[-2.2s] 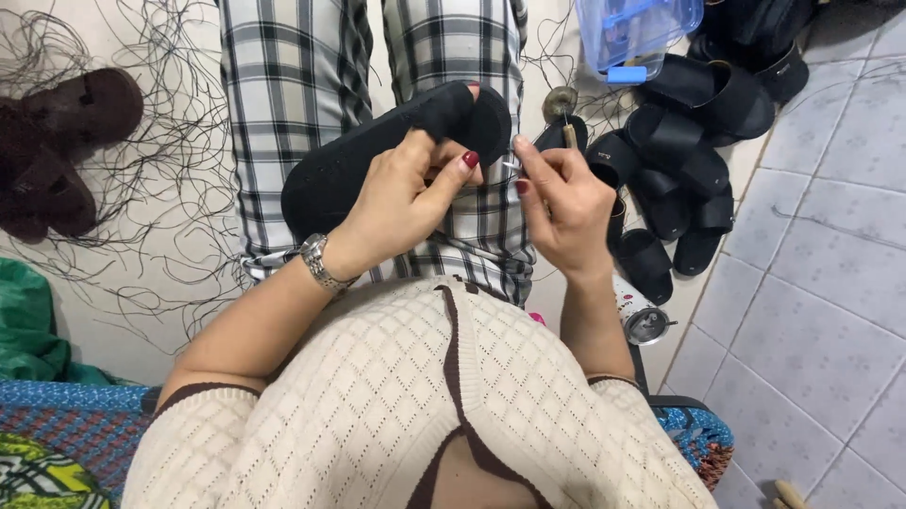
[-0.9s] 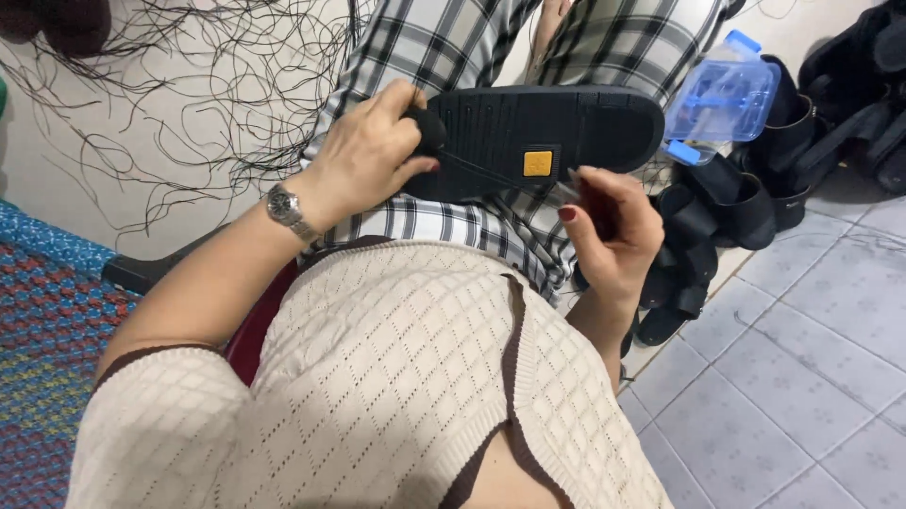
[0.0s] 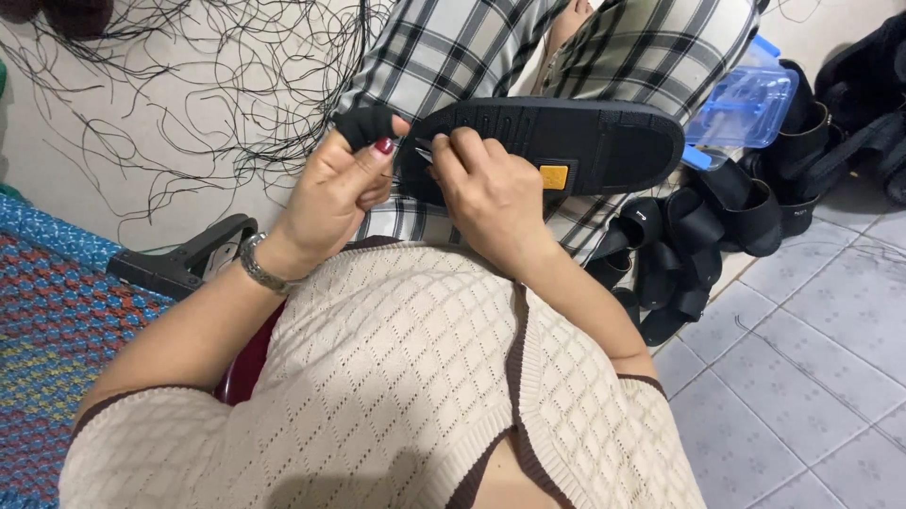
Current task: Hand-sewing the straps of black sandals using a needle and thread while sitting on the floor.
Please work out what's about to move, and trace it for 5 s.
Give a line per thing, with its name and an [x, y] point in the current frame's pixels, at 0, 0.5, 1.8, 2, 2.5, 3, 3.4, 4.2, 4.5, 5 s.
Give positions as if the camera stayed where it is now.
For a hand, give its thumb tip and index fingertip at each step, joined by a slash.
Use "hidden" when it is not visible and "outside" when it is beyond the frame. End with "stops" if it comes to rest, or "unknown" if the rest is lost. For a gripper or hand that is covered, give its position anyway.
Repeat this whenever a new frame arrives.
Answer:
black sandal with gold-trimmed strap: hidden hidden hidden hidden hidden hidden hidden [702, 90] [647, 125] [714, 129]
red thread snips: [428, 153] [468, 177] hidden hidden [655, 120] stops
brass-handled sewing awl: [626, 191] [626, 191] [626, 191] hidden hidden hidden hidden hidden [663, 50] [687, 32]
left hand: [385, 144]/[406, 121] [391, 172]/[413, 146] [422, 33]/outside [495, 87]/outside [487, 90]/[502, 14] [489, 81]/[506, 3] [491, 66]/outside [582, 68]/[629, 17] [658, 21]/outside [577, 103]/outside
right hand: [438, 156]/[438, 139] [437, 167]/[436, 161] [808, 243]/[830, 251] [669, 175]/[674, 173] [597, 170]/[607, 159] [604, 157]/[614, 150] [682, 231]/[689, 234] [601, 93]/[635, 72] [640, 49]/[686, 17] [673, 160]/[677, 143]

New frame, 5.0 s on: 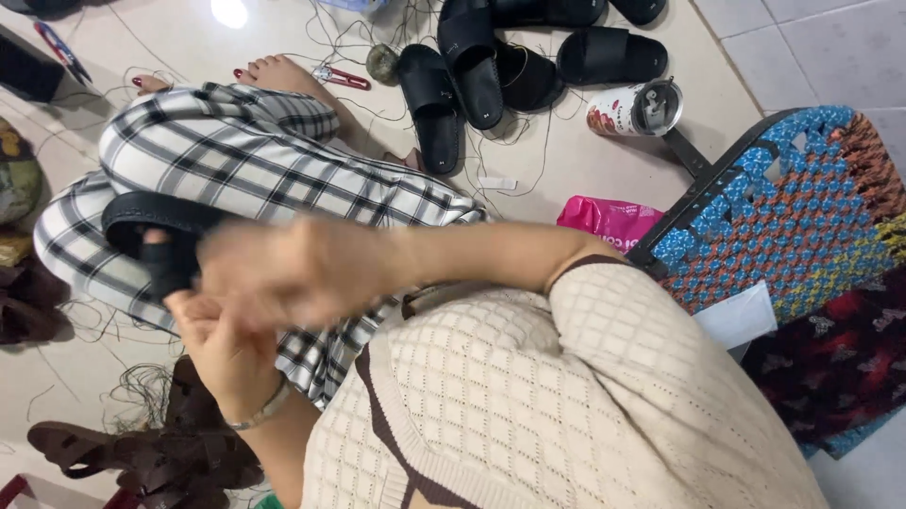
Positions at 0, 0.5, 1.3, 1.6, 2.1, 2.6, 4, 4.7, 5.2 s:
black sandal with gold-trimmed strap: [198, 233] [198, 233] [198, 233] [198, 233] [252, 277] [269, 265] [264, 243] [298, 242] [306, 235]
brass-handled sewing awl: [171, 222] [147, 217] [226, 213] [266, 211] [317, 217] [320, 225] [303, 258] [352, 244] [353, 240]
black sewing thread: hidden hidden hidden [236, 260] [266, 282] [278, 272] [225, 314] [313, 284] [367, 266]
left hand: [247, 295]/[162, 245] [95, 477]/[59, 445] [213, 397]/[189, 417] [140, 287]/[114, 282] [228, 239]/[205, 240] [245, 217]/[220, 228] [264, 367]/[249, 334] [310, 298]/[272, 284] [296, 283]/[268, 268]
right hand: [235, 318]/[222, 311] [147, 210]/[76, 162] [318, 204]/[256, 187] [290, 212]/[218, 230] [339, 212]/[278, 235] [346, 229]/[284, 225] [327, 247]/[295, 248] [391, 260]/[325, 213] [364, 259]/[373, 246]

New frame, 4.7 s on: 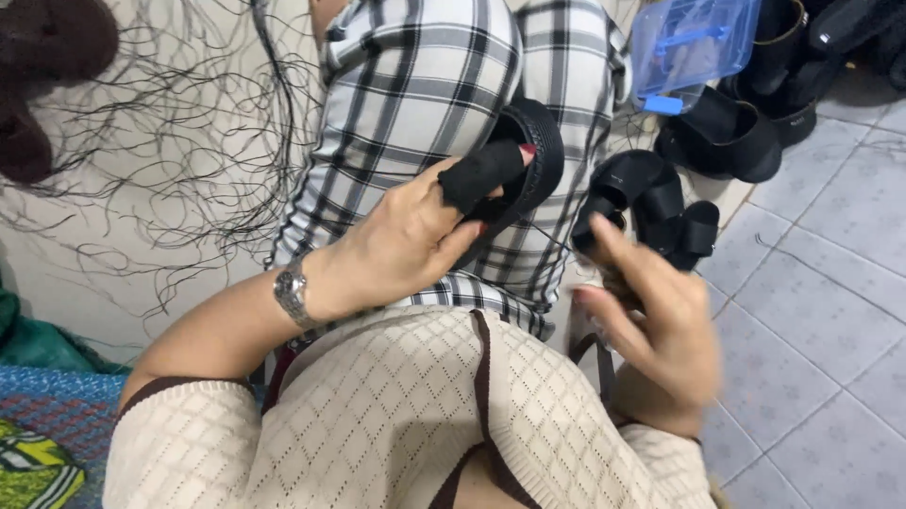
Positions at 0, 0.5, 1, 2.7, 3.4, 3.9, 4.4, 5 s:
black sandal with gold-trimmed strap: [512, 184] [515, 184] [508, 179] [488, 175] [514, 170] [495, 170] [495, 170] [501, 166]
brass-handled sewing awl: [612, 276] [585, 259] [566, 259] [895, 284] [569, 242] [573, 231] [577, 219] [555, 194]
black sewing thread: [523, 243] [537, 265] [501, 235] hidden hidden hidden [471, 179] [483, 189]
left hand: [472, 229]/[490, 197] [496, 217]/[505, 185] [470, 197]/[449, 210] [58, 47]/[57, 26] [490, 170]/[466, 191] [200, 81]/[255, 68] [477, 216]/[485, 91] [506, 201]/[485, 135]
right hand: [578, 295]/[596, 223] [547, 262]/[566, 266] [533, 254]/[515, 244] [905, 272]/[894, 276] [528, 211]/[533, 217] [569, 315]/[542, 300] [564, 221]/[530, 181] [551, 211]/[532, 172]

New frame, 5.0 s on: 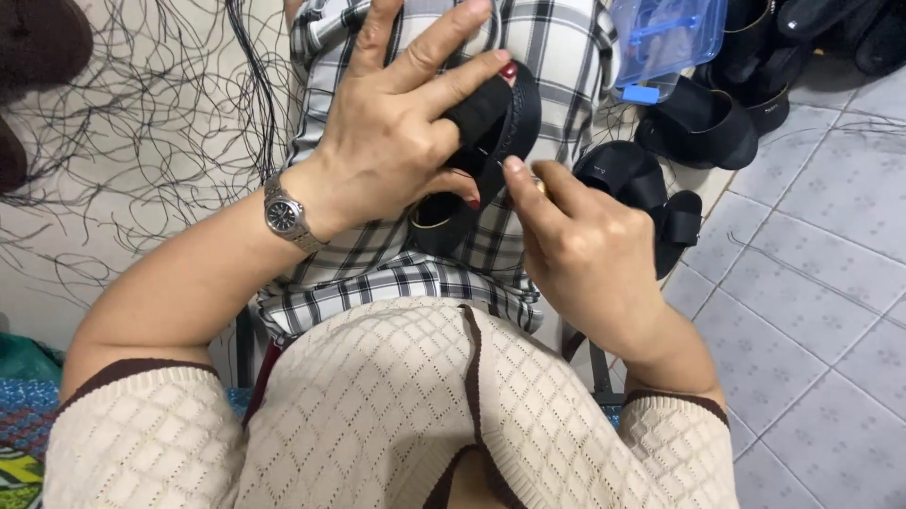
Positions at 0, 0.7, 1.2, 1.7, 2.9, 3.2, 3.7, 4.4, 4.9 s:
brass-handled sewing awl: [538, 184] [515, 204] [574, 246] [581, 229] [551, 222] [544, 221] [523, 294] [565, 208] [531, 179]
black sewing thread: [466, 182] [480, 193] [512, 227] [515, 248] hidden hidden hidden [460, 181] [470, 175]
left hand: [490, 194]/[467, 128] [456, 209]/[458, 202] [464, 204]/[465, 182] [467, 202]/[469, 173] [85, 39]/[57, 15] [458, 169]/[427, 184] [465, 195]/[453, 178] [468, 214]/[466, 80] [488, 192]/[467, 121]
right hand: [535, 201]/[515, 162] [530, 212]/[521, 199] [528, 248]/[531, 236] [535, 235]/[540, 229] unknown

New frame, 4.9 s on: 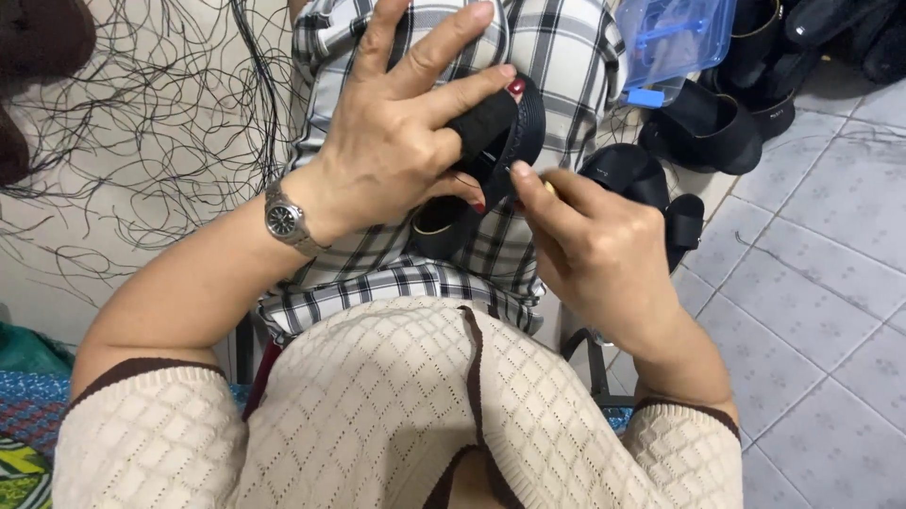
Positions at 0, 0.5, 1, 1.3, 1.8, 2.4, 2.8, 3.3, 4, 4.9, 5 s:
black sandal with gold-trimmed strap: [488, 163] [507, 149] [513, 174] [504, 173] [508, 169] [483, 175] [492, 148] [503, 139] [525, 138] [517, 139] [517, 139]
brass-handled sewing awl: [546, 188] [534, 197] [613, 263] [594, 235] [594, 228] [758, 220] [587, 136] [599, 191] [573, 231] [577, 240] [569, 219]
black sewing thread: [484, 182] [499, 176] [515, 213] [521, 227] [560, 212] [607, 193] hidden hidden hidden hidden hidden
left hand: [500, 199]/[481, 125] [455, 234]/[476, 209] [478, 206]/[497, 180] [489, 203]/[500, 164] [496, 199]/[490, 172] [197, 50]/[150, 33] [447, 266]/[437, 249] [312, 171]/[316, 149] [489, 149]/[462, 169] [390, 174]/[387, 188] [467, 191]/[459, 185]
right hand: [540, 210]/[519, 169] [544, 205]/[543, 186] [581, 270]/[580, 226] [545, 246]/[551, 237] [555, 239]/[564, 237] [800, 199]/[839, 216] [561, 105]/[608, 41] [534, 157]/[580, 102] [533, 198]/[540, 204] [531, 211]/[578, 171] [515, 205]/[550, 198]

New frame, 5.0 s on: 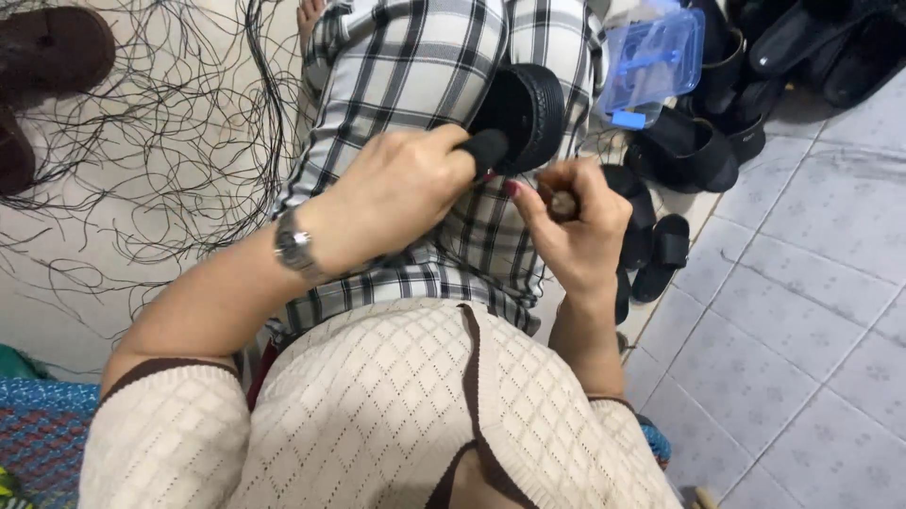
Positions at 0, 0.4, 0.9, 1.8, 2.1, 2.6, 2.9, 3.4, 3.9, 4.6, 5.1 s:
black sandal with gold-trimmed strap: [515, 120] [528, 119] [505, 128] [524, 122] [516, 110] [542, 123] [542, 123] [542, 123] [527, 125] [516, 131] [521, 142]
brass-handled sewing awl: [562, 204] [571, 212] [569, 209] [565, 204] [546, 175] [555, 207] [559, 210] [566, 215] [550, 186] [535, 199] [581, 249]
black sewing thread: hidden hidden hidden hidden hidden [517, 167] [505, 166] [485, 165] [493, 171] [503, 178] hidden
left hand: [469, 175]/[462, 171] [508, 153]/[466, 175] [177, 35]/[145, 10] [493, 170]/[520, 98] [495, 163]/[483, 116] [490, 181]/[502, 167] [492, 200]/[512, 179] [445, 164]/[457, 53] [484, 169]/[534, 87] [476, 186]/[481, 174] [497, 187]/[483, 181]
right hand: [513, 193]/[545, 184] [537, 174]/[533, 184] [553, 261]/[534, 239] [553, 213]/[537, 166] [535, 187]/[535, 153] [548, 205]/[553, 187] [570, 244]/[557, 202] [549, 218]/[539, 182] [546, 204]/[538, 166] [532, 204]/[533, 188] [542, 244]/[548, 216]

